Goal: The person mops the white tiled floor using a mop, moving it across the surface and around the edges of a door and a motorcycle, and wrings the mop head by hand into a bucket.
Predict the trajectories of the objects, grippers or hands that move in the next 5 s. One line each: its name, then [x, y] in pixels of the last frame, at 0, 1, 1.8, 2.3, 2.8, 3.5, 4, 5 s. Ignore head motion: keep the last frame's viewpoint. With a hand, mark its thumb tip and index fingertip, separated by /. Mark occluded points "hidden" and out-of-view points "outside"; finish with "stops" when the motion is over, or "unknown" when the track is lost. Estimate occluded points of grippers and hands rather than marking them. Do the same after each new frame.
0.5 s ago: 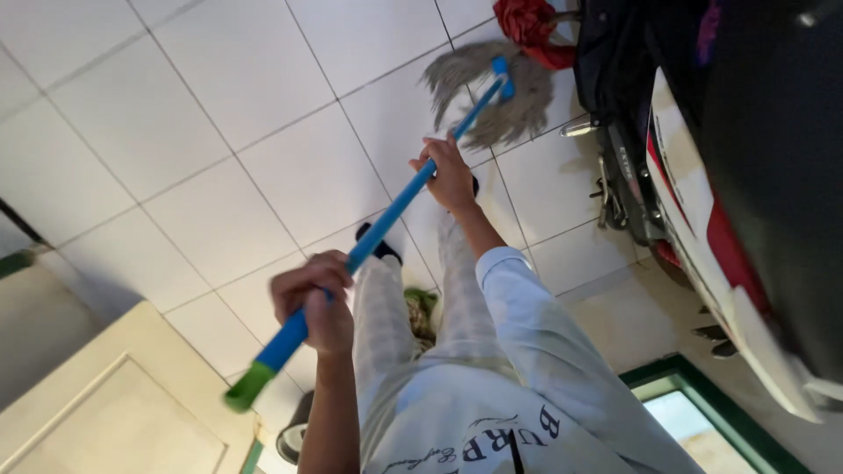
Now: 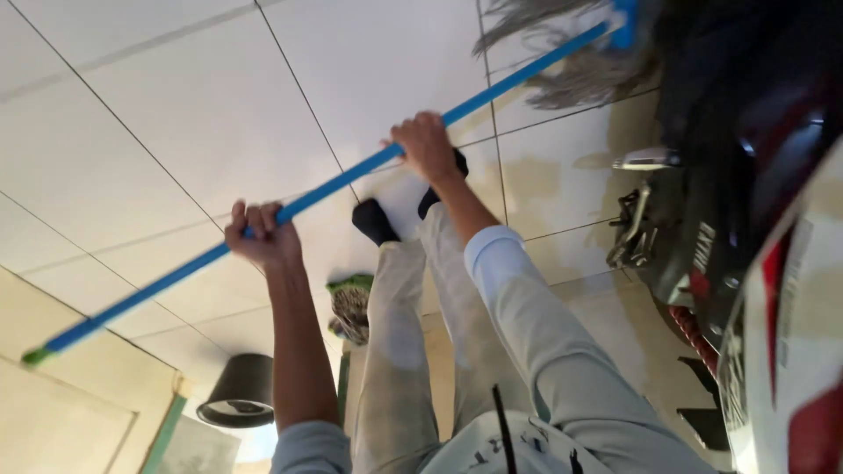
string mop with blue handle: [375, 161] [341, 232] [513, 152] [452, 237] [349, 469] outside outside outside
left hand: [240, 221]/[241, 213] [188, 279]/[191, 276] [405, 151]/[411, 140] [304, 277]/[310, 268] outside outside outside outside
right hand: [386, 149]/[396, 143] [351, 215]/[372, 214] [568, 132]/[580, 128] [478, 195]/[492, 206] [344, 298]/[364, 297] [436, 349]/[441, 349] [540, 373]/[558, 362] [497, 358]/[508, 344]

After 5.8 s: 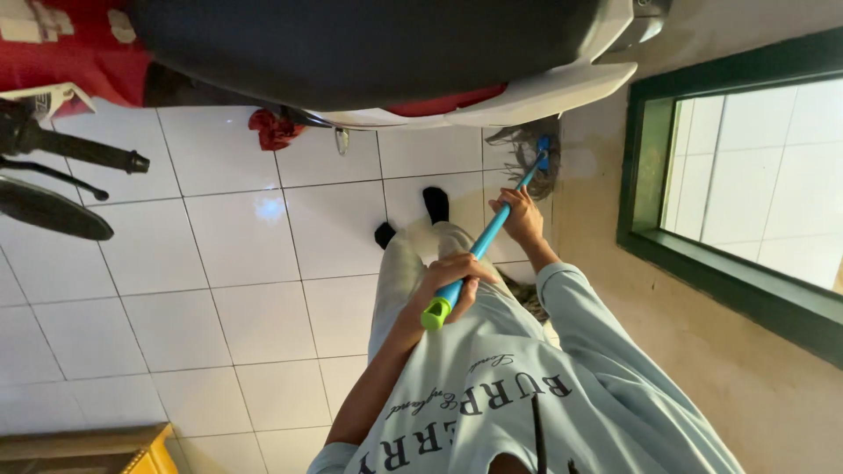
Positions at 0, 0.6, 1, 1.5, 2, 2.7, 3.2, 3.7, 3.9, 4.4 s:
string mop with blue handle: [497, 224] [364, 246] [466, 218] [605, 195] [527, 225] [493, 204] [496, 165] [514, 146] [513, 167] [511, 155]
left hand: [468, 280]/[483, 275] [401, 356]/[418, 332] [481, 324]/[498, 314] [643, 276]/[680, 257] [534, 202]/[522, 191] [484, 237]/[482, 217] [492, 183]/[488, 164] [512, 162]/[505, 143] [511, 200]/[503, 180] [511, 178]/[505, 157]
right hand: [488, 203]/[496, 202] [345, 231]/[351, 226] [447, 192]/[451, 187] [599, 189]/[580, 172] [524, 280]/[542, 254] [479, 285]/[492, 277] [483, 226]/[491, 228] [510, 206]/[515, 211] [509, 238]/[513, 245] [506, 220]/[509, 227]

